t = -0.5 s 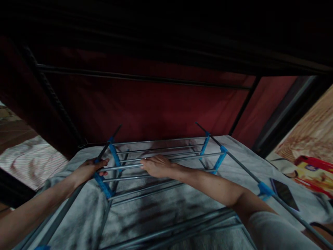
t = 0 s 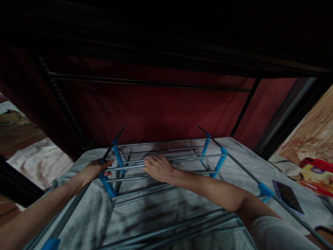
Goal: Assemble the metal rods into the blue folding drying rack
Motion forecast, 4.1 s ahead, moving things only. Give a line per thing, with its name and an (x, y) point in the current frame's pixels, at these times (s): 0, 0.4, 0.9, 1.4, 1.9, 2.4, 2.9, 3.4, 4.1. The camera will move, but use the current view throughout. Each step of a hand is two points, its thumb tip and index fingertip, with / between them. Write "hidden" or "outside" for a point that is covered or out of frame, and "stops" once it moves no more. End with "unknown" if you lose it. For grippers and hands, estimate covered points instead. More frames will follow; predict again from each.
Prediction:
metal rack with blue connectors: (168, 182) (171, 192) (170, 194) (170, 197) (170, 191) (171, 188) (172, 185) (175, 185) (174, 184)
thin metal rod: (164, 162) (172, 162) (171, 164) (167, 162) stops
right hand: (142, 170)/(146, 166) (145, 170)/(149, 167) (147, 179)/(138, 173) (210, 148)/(207, 138) (227, 160)/(225, 158) unknown

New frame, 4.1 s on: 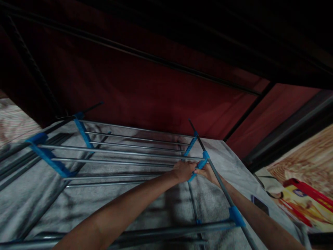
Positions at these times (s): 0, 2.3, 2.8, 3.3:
left hand: (194, 172)/(197, 169) (154, 192)/(164, 190) (146, 178)/(151, 176) (144, 179)/(152, 173)
right hand: (195, 171)/(196, 174) (194, 175)/(192, 175) (192, 179)/(193, 179) unknown

